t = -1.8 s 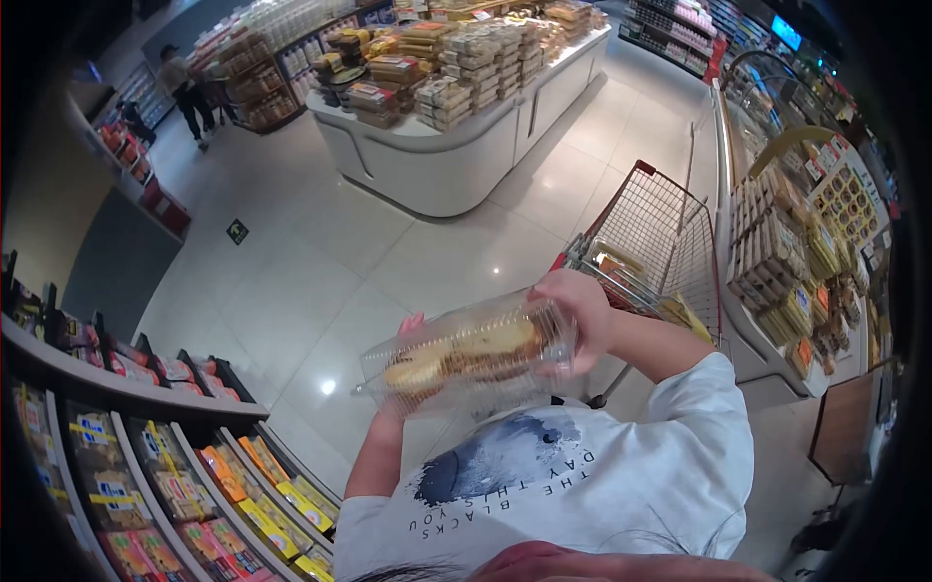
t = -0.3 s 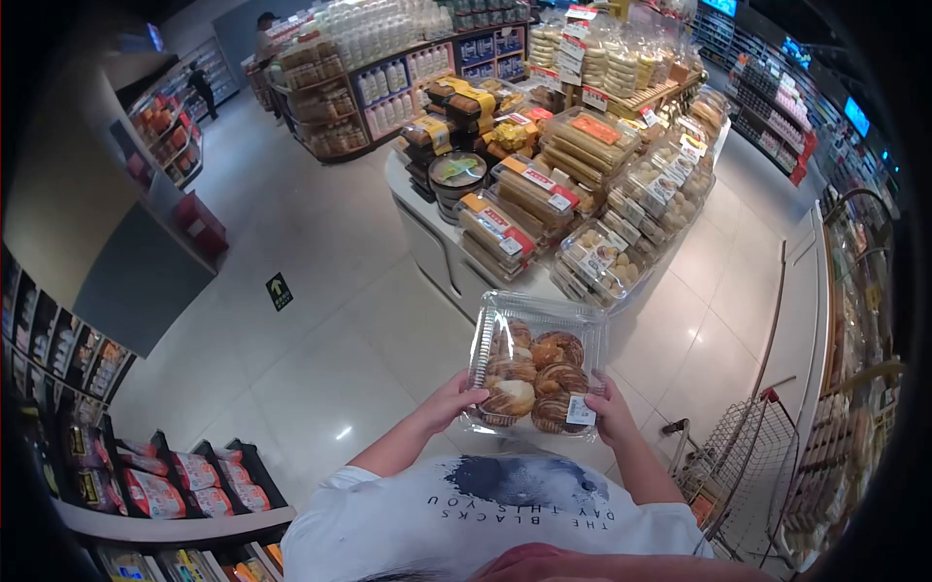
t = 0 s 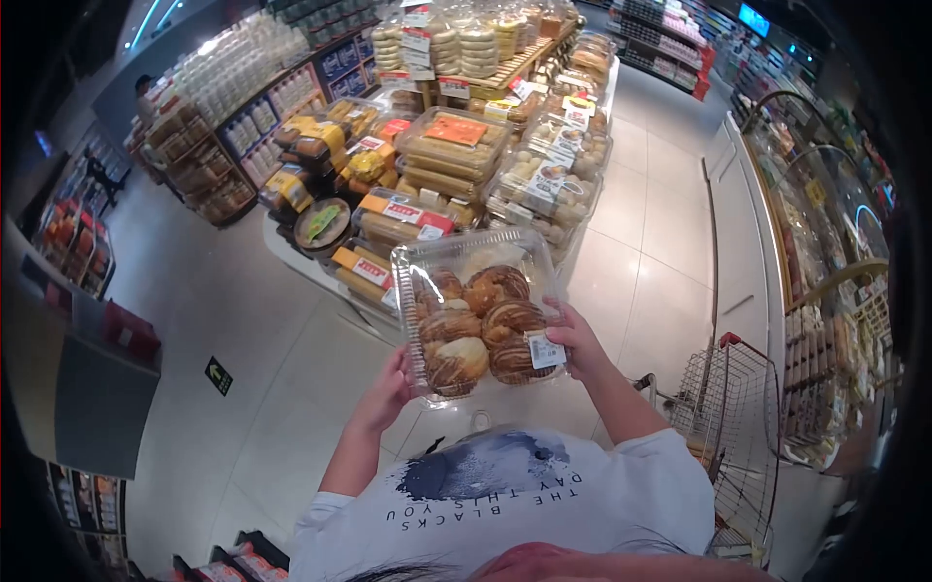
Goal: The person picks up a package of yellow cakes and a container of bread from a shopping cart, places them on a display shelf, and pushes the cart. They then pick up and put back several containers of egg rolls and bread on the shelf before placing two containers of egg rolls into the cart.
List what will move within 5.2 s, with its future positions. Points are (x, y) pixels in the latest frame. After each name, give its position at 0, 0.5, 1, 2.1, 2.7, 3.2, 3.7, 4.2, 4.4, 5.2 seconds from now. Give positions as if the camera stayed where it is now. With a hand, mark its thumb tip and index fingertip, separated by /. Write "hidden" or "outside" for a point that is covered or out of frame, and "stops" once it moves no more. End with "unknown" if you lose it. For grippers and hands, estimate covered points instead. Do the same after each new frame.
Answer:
clear container of brown bread rolls: (478, 317) (459, 169) (444, 110) (562, 154) (555, 159) (555, 159) (555, 159) (555, 159) (555, 159) hidden
clear egg roll container with orange label: (453, 138) (453, 138) (453, 138) (453, 138) (453, 138) (454, 138) (446, 135) (432, 143) (428, 124) (532, 212)
clear egg roll container with orange label: hidden hidden hidden (436, 148) (436, 148) (439, 162) (430, 155) (413, 165) (405, 148) hidden
left hand: (407, 375)/(416, 342) (387, 196)/(392, 188) (391, 112)/(397, 112) (523, 147)/(521, 148) (413, 126)/(396, 125) (406, 136)/(411, 153) (397, 138)/(404, 149) (380, 144)/(386, 152) (368, 125)/(381, 128) (391, 204)/(425, 181)
right hand: (549, 333)/(542, 302) (514, 168)/(511, 172) (547, 280)/(542, 284) (571, 423)/(563, 426) (576, 427)/(569, 426) (517, 260)/(516, 258) (465, 173)/(467, 188) (452, 156)/(454, 162) (440, 145)/(453, 147) (531, 323)/(611, 303)

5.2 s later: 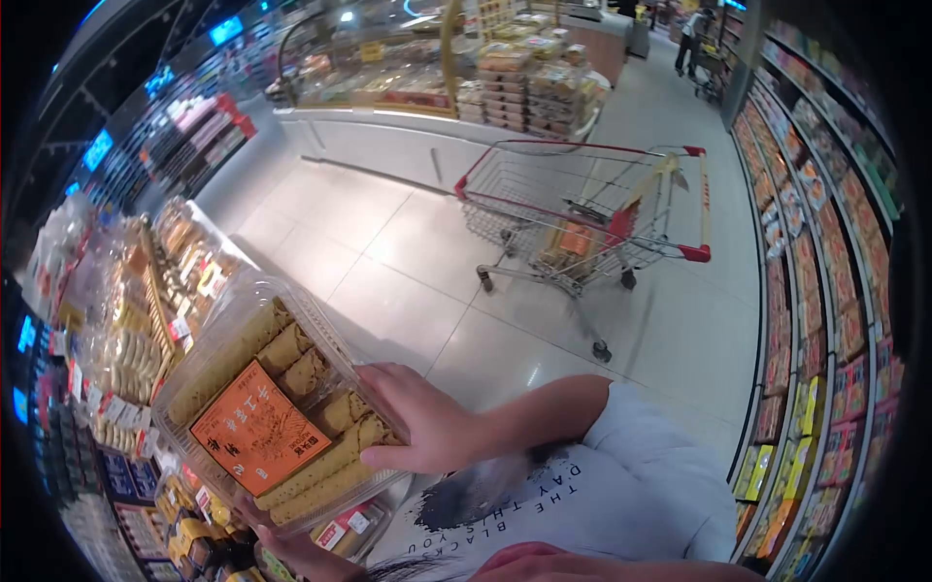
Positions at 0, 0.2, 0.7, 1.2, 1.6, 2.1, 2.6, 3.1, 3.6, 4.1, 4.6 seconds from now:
clear egg roll container with orange label: (274, 412) (418, 360) (670, 223) (759, 183) (781, 179) (762, 156) (754, 123) (738, 102) (698, 90) (676, 77) (655, 65)
left hand: (255, 524)/(239, 482) (328, 501)/(302, 444) (621, 280)/(579, 243) (722, 174)/(710, 168) (766, 173)/(748, 168) (756, 157)/(733, 154) (743, 120)/(729, 119) (739, 103)/(724, 104) (701, 96)/(689, 98) (675, 78)/(667, 82) (656, 68)/(650, 71)
right hand: (367, 455)/(364, 366) (563, 422)/(563, 320) (744, 281)/(743, 241) (796, 212)/(796, 207) (811, 206)/(808, 198) (792, 176)/(787, 169) (780, 137)/(776, 134) (762, 112)/(755, 108) (718, 94)/(711, 92) (695, 78)/(689, 79) (670, 64)/(664, 66)

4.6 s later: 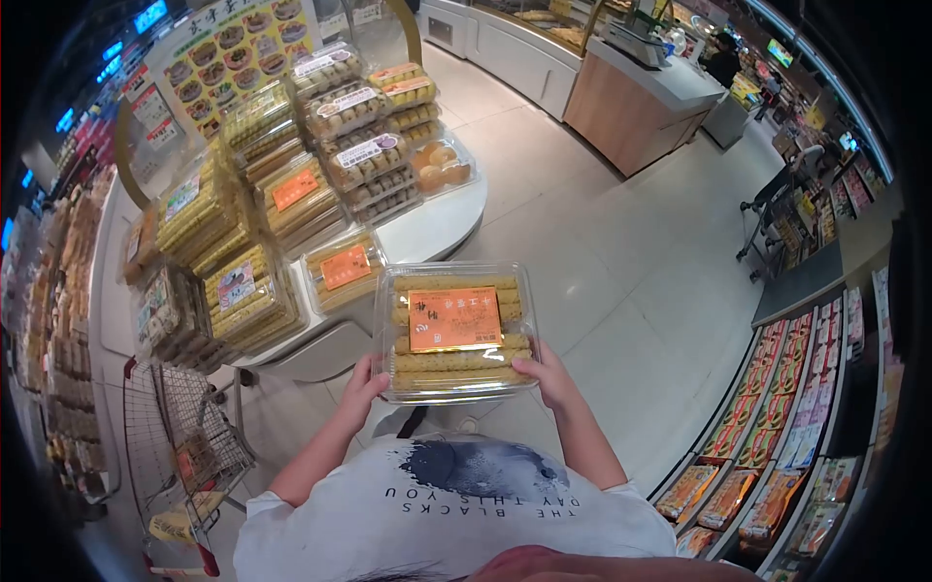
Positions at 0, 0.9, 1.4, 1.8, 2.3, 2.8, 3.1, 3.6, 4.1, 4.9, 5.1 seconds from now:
clear egg roll container with orange label: (454, 329) (435, 215) (428, 213) (437, 198) (387, 191) (329, 247) (317, 257) (424, 201) (445, 213) (430, 212) (428, 214)
clear egg roll container with orange label: hidden (438, 219) (437, 216) (412, 207) (374, 194) (324, 179) stops
left hand: (384, 375)/(384, 357) (411, 262)/(402, 253) (412, 251)/(393, 250) (426, 232)/(407, 232) (338, 218)/(330, 206) (321, 277)/(314, 270) (322, 286)/(320, 282) (335, 299)/(345, 315) (337, 298)/(341, 303) (335, 296)/(340, 298) (329, 295)/(334, 297)
right hand: (515, 359)/(515, 336) (474, 212)/(473, 205) (468, 211)/(461, 197) (481, 194)/(475, 191) (423, 147)/(399, 144) (336, 178)/(337, 186) (352, 226)/(353, 227) (450, 164)/(454, 151) (475, 182)/(486, 168) (460, 182)/(468, 170) (458, 183)/(466, 170)

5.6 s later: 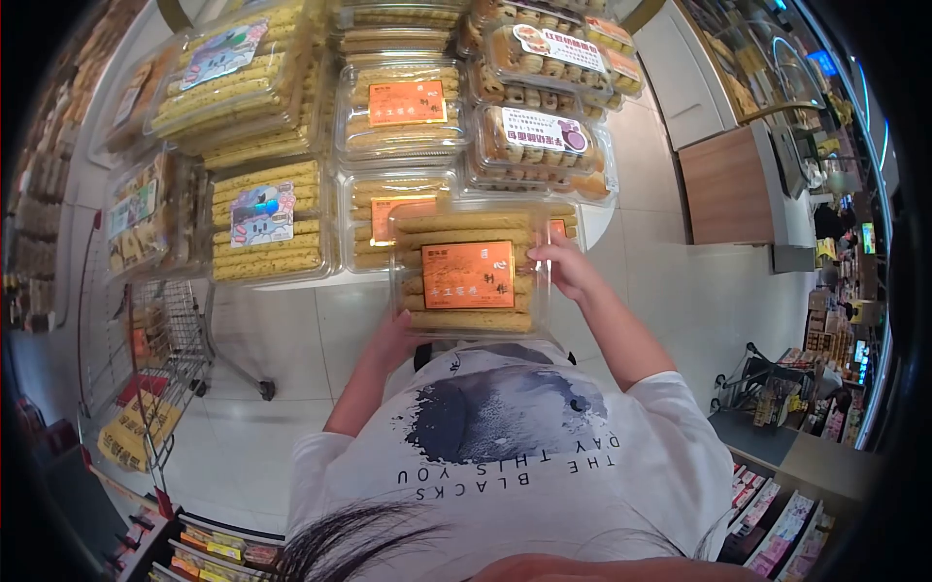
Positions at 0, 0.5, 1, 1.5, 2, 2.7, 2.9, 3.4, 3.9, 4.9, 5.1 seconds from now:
clear egg roll container with orange label: (469, 274) (406, 230) (399, 219) (396, 219) (396, 219) (396, 219) (396, 219) hidden hidden hidden hidden
clear egg roll container with orange label: (558, 227) (558, 227) (558, 227) (558, 227) (555, 239) (609, 271) (566, 281) (422, 261) (419, 239) (398, 211) (403, 199)
left hand: (407, 306)/(423, 298) (364, 273)/(367, 263) (364, 261)/(354, 266) (472, 290)/(468, 290) (509, 279)/(492, 277) (548, 290)/(532, 224) (523, 314)/(501, 264) (410, 325)/(412, 299) (427, 301)/(440, 296) (356, 362)/(357, 365) (332, 420)/(325, 415)
right hand: (532, 252)/(526, 228) (466, 261)/(470, 255) (467, 272)/(471, 255) (572, 345)/(564, 351) (574, 263)/(567, 265) (648, 264)/(636, 227) (612, 242)/(597, 189) (507, 294)/(496, 268) (481, 237)/(471, 225) (423, 253)/(415, 233) (340, 363)/(327, 338)

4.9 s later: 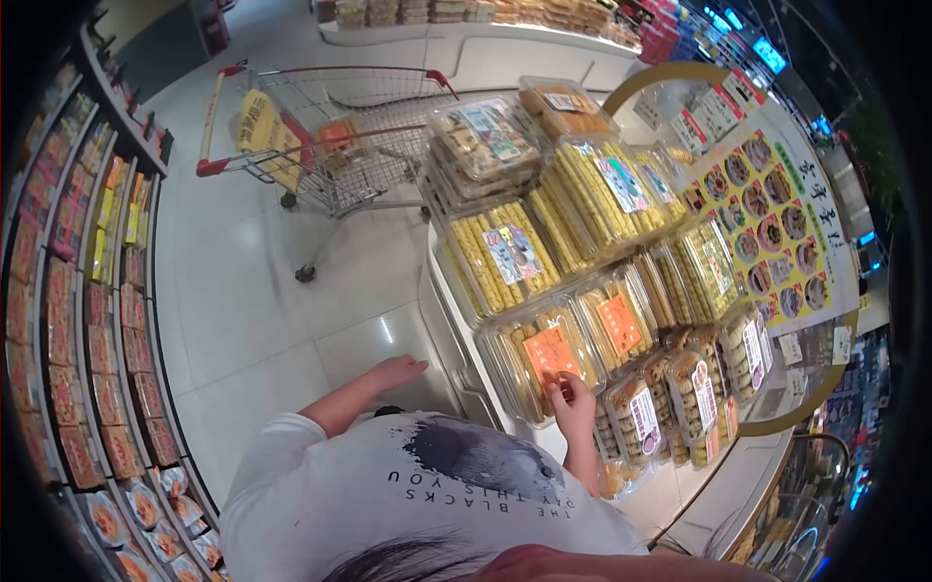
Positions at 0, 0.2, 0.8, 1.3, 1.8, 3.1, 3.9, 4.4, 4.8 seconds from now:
clear egg roll container with orange label: (338, 137) (338, 137) (338, 137) (338, 137) (338, 137) (341, 137) (367, 140) (361, 137) (343, 142)
left hand: (427, 365)/(414, 366) (360, 355)/(353, 346) (291, 309)/(286, 304) (303, 178)/(300, 177) (314, 110)/(316, 114) (332, 157)/(324, 163) (356, 159)/(349, 164) (326, 149)/(331, 157) (317, 141)/(326, 153)
right hand: (553, 386)/(560, 375) (453, 356)/(464, 340) (378, 311)/(387, 306) (329, 190)/(334, 186) (336, 112)/(340, 115) (359, 129)/(367, 132) (390, 133)/(396, 134) (380, 123)/(380, 128) (368, 121)/(373, 125)

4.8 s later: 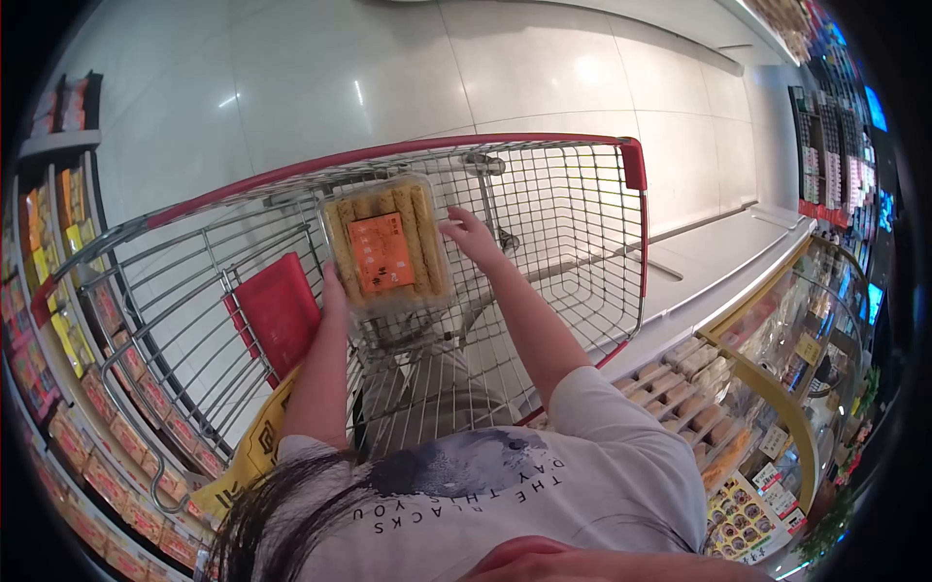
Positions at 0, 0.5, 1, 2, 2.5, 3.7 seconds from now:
clear egg roll container with orange label: (383, 247) (386, 249) (430, 288) outside outside outside
clear egg roll container with orange label: (399, 304) (399, 307) (442, 354) hidden hidden hidden
left hand: (325, 260)/(346, 260) (328, 263)/(349, 263) (350, 306)/(376, 293) outside outside outside
right hand: (444, 225)/(451, 209) (435, 212)/(428, 221) (487, 244)/(474, 243) (580, 575)/(574, 568) outside outside

